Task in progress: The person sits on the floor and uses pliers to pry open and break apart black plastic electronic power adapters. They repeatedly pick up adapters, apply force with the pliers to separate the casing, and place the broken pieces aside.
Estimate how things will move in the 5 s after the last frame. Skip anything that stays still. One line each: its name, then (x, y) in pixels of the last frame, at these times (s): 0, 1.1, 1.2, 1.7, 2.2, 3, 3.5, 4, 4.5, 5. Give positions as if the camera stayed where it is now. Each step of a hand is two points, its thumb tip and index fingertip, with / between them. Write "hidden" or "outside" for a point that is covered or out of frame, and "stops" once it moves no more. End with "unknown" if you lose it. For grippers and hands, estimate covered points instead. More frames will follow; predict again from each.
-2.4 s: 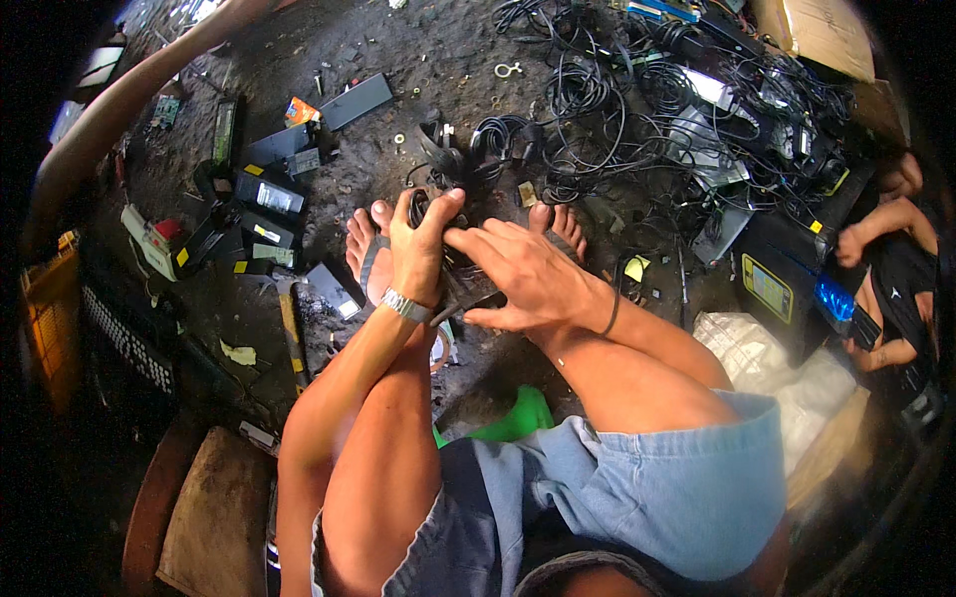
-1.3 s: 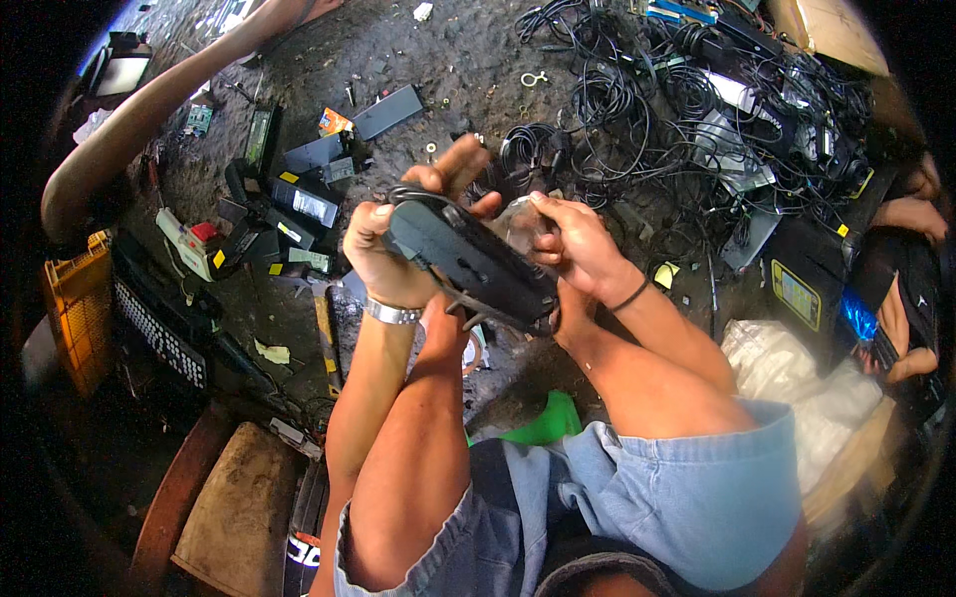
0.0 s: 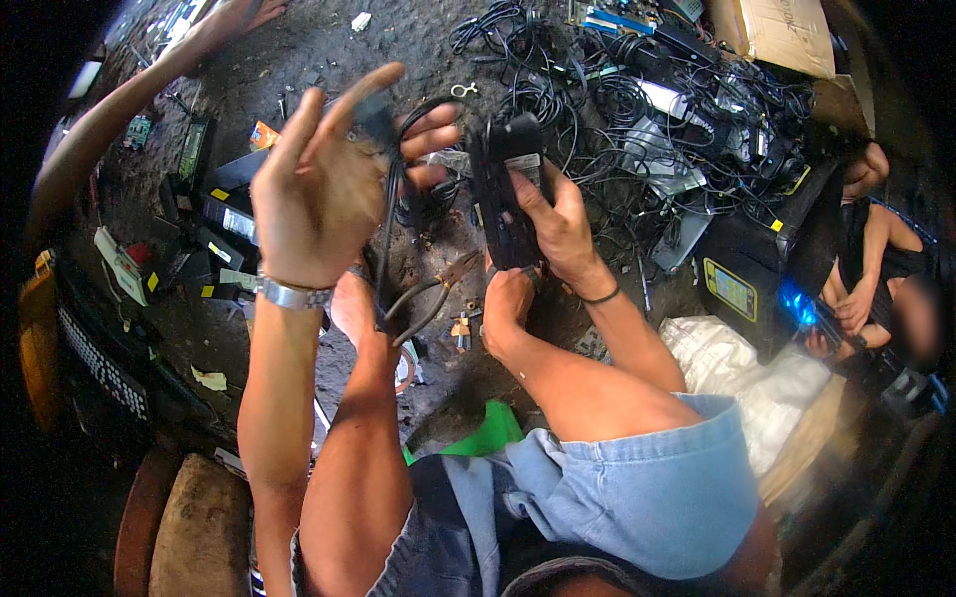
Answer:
large black power adapter: (505, 191) (592, 171) (576, 197) (561, 197) (621, 182) (549, 230) (538, 242) (603, 209) (604, 222) (592, 225)
rusty pliers with dark handles: (435, 287) (435, 287) (435, 287) (435, 287) (435, 287) (435, 287) (437, 285) (438, 284) (457, 290) (483, 291)
thick black cable with plug: (399, 164) (411, 141) (410, 150) (314, 89) (452, 108) (439, 102) (440, 167) (460, 100) (455, 104) (451, 106)
left hand: (326, 93)/(408, 82) (418, 202)/(401, 193) (416, 196)/(402, 189) (296, 86)/(288, 72) (503, 218)/(494, 202) (368, 134)/(384, 122) (515, 269)/(498, 259) (428, 324)/(426, 288) (403, 339)/(440, 308) (424, 377)/(468, 309)
right hand: (507, 180)/(504, 161) (601, 156)/(550, 138) (609, 152)/(543, 135) (547, 229)/(533, 191) (662, 165)/(634, 146) (563, 208)/(527, 209) (531, 214)/(526, 193) (628, 162)/(592, 151) (637, 171)/(574, 166) (615, 163)/(558, 184)

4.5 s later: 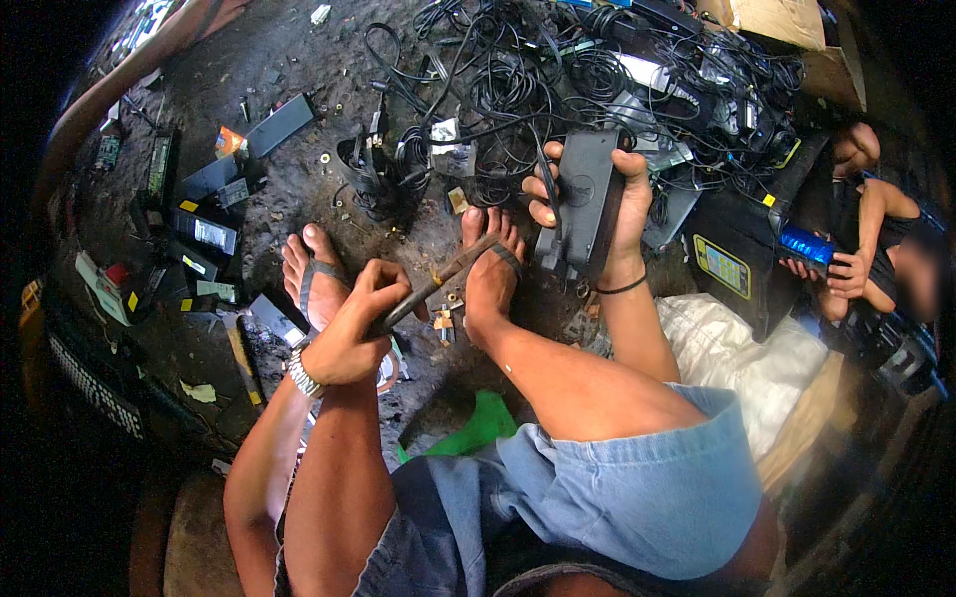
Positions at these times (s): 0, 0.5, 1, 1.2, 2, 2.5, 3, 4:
large black power adapter: (584, 204) (571, 208) (579, 214) (569, 222) (560, 226) (546, 237) (523, 253) (557, 169)
rusty pliers with dark handles: (433, 284) (458, 284) (368, 252) (341, 274) (423, 316) (449, 307) (462, 310) (409, 245)
thick black cable with plug: (418, 90) (411, 92) (418, 90) (409, 114) (398, 121) (386, 140) (366, 151) (361, 105)
left hand: (382, 339)/(417, 303) (403, 378)/(443, 305) (355, 293)/(335, 238) (345, 321)/(311, 267) (388, 382)/(429, 312) (396, 362)/(455, 300) (414, 340)/(459, 300) (410, 292)/(405, 258)
right hand: (617, 148)/(549, 146) (593, 140)/(532, 166) (602, 159)/(552, 153) (587, 169)/(540, 156) (593, 159)/(535, 154) (565, 164)/(514, 179) (534, 167)/(467, 200) (522, 187)/(551, 137)

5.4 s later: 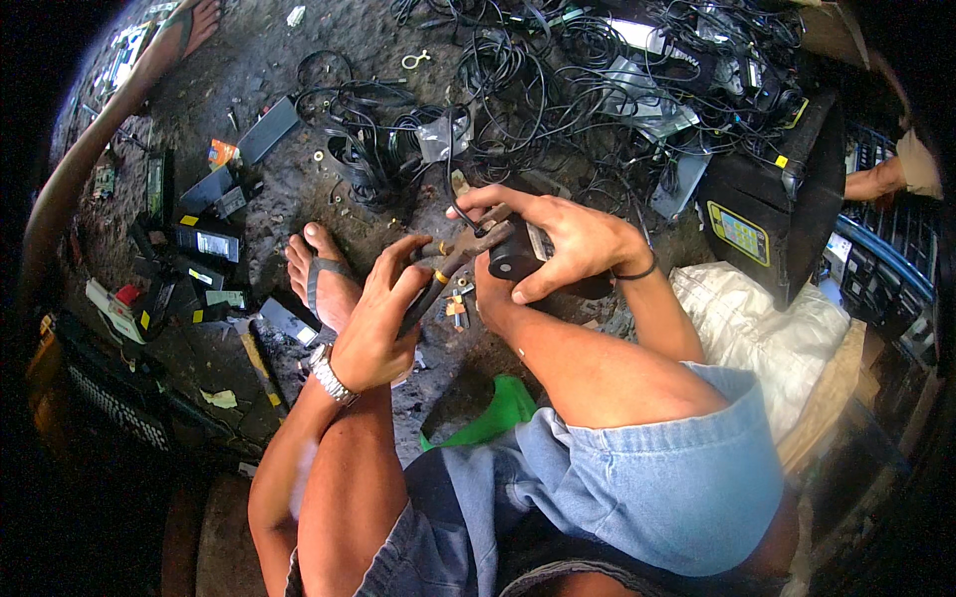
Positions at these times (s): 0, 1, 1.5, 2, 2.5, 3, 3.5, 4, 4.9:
large black power adapter: (538, 257) (545, 214) (563, 204) (374, 239) (177, 340) hidden hidden hidden hidden
rusty pliers with dark handles: (445, 269) (410, 267) (358, 276) (357, 280) (356, 284) (366, 267) (366, 261) (342, 270) (468, 215)
black power adapter with white label: (636, 36) (636, 36) (636, 36) (636, 36) (636, 36) (625, 38) (641, 121) (624, 162) (583, 208)
left hand: (404, 321)/(430, 275) (386, 308)/(385, 278) (342, 315)/(332, 271) (387, 294)/(360, 244) (181, 335)/(166, 331) (367, 307)/(367, 271) (350, 303)/(341, 255) (338, 313)/(333, 270) (450, 290)/(467, 230)
right hand: (521, 303)/(461, 203) (546, 250)/(529, 178) (541, 198)/(561, 150) (420, 210)/(400, 184) (635, 126)/(644, 116) (644, 52)/(665, 41) (640, 131)/(661, 133) (631, 198)/(648, 163) (587, 227)/(590, 175)

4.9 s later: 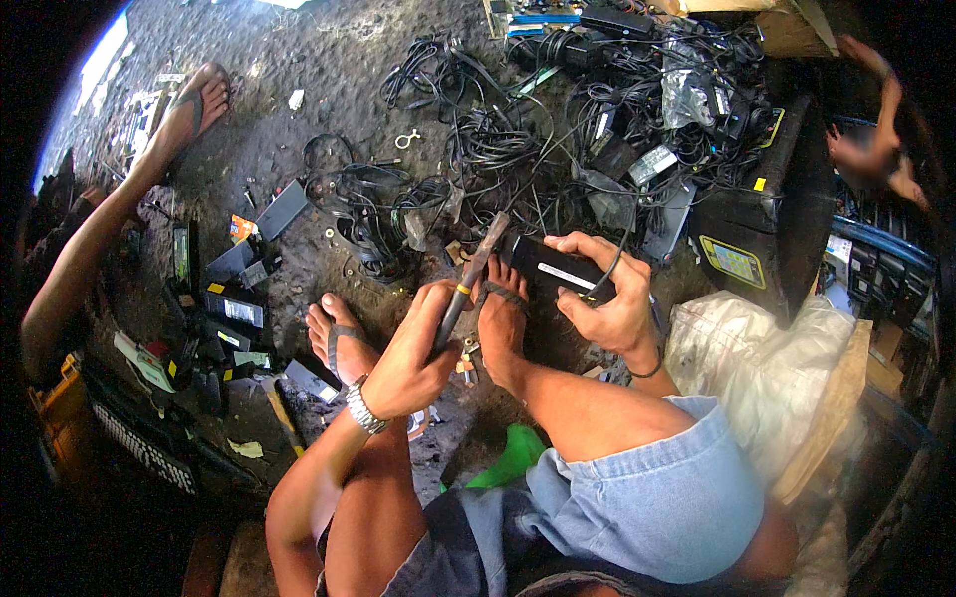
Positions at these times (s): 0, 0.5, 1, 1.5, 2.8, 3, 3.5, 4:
rusty pliers with dark handles: (468, 281) (461, 293) (424, 276) (430, 291) (486, 295) (485, 304) (428, 293) hidden
black power adapter with white label: (562, 270) (541, 282) (582, 251) (724, 265) (608, 241) (599, 247) (629, 219) (337, 324)
coiled black cable: (500, 149) (498, 156) (558, 181) stops
left hand: (452, 352)/(463, 298) (470, 338)/(450, 322) (426, 327)/(415, 291) (410, 348)/(412, 316) (487, 359)/(493, 321) (497, 375)/(491, 366) (389, 349)/(391, 319) (340, 331)/(333, 308)
right hand: (569, 286)/(565, 240) (548, 299)/(547, 251) (568, 282)/(592, 232) (707, 264)/(709, 250) (579, 270)/(598, 205) (572, 278)/(589, 210) (611, 216)/(606, 182) (395, 380)/(373, 321)

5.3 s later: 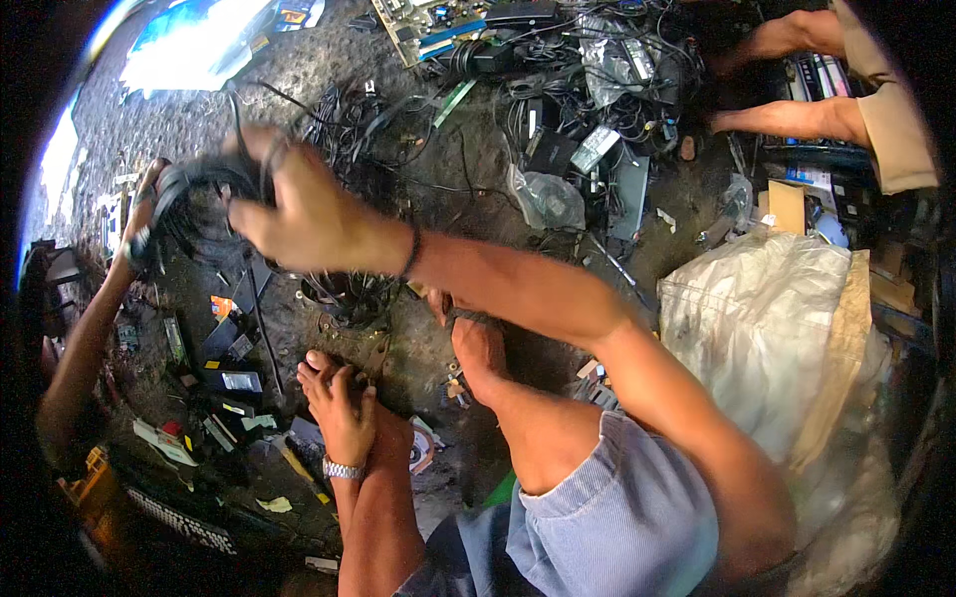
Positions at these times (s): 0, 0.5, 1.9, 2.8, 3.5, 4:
rusty pliers with dark handles: (358, 388) (366, 373) (364, 364) (372, 373) (327, 401) (327, 401)
small black power adapter: hidden hidden (495, 52) (554, 164) (422, 311) (557, 190)
thin black adapter cord: hidden hidden hidden (516, 120) (313, 347) (353, 293)
left hand: (363, 389)/(340, 367) (380, 391)/(353, 365) (374, 385)/(353, 359) (381, 388)/(355, 359) (301, 362)/(276, 329) (189, 412)/(181, 413)
right hand: (250, 208)/(245, 171) (413, 227)/(438, 156) (493, 43)/(525, 44) (572, 163)/(558, 167) (439, 299)/(431, 309) (588, 174)/(571, 189)

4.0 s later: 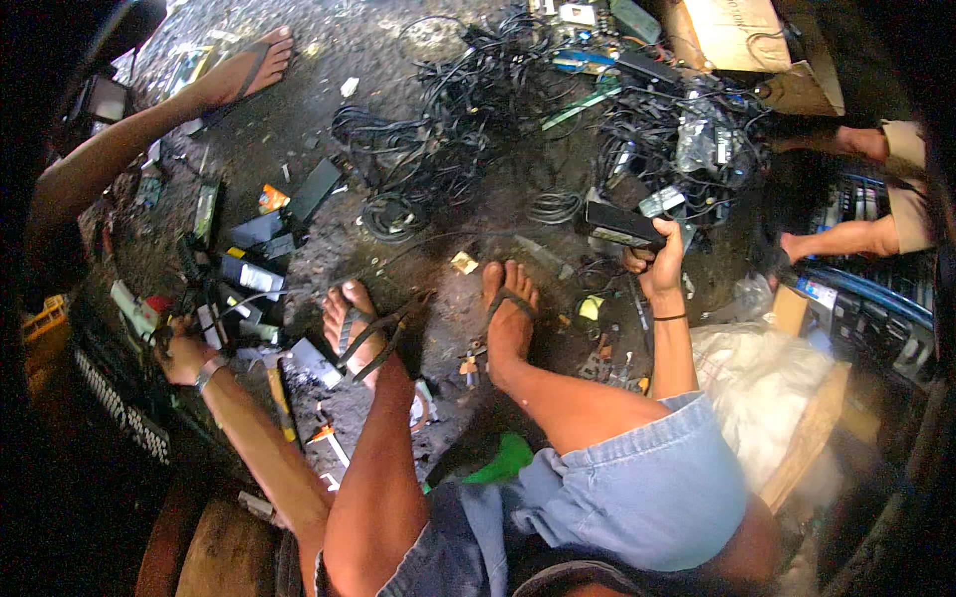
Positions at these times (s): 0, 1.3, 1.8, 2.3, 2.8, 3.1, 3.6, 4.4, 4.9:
rusty pliers with dark handles: (381, 331) (381, 331) (401, 315) (407, 310) (432, 326) (427, 326) (437, 325) (441, 324) (435, 331)
small black power adapter: (623, 225) (476, 315) (505, 323) (495, 291) (494, 294) (489, 299) (490, 299) (472, 311) (464, 319)
thin black adapter cord: (426, 242) (428, 257) (469, 233) (456, 234) (449, 241) (444, 247) (446, 252) (437, 276) (436, 277)
left hand: (182, 301)/(171, 299) (411, 254)/(407, 209) (398, 337)/(370, 276) (377, 357)/(378, 329) (405, 383)/(438, 342) (402, 380)/(433, 329) (410, 391)/(446, 332) (422, 373)/(434, 327) (430, 368)/(424, 340)
right hand: (653, 221)/(634, 228) (452, 339)/(446, 300) (475, 316)/(459, 260) (477, 314)/(480, 237) (475, 323)/(471, 237) (469, 324)/(470, 240) (467, 323)/(467, 239) (461, 337)/(463, 256) (453, 355)/(459, 303)

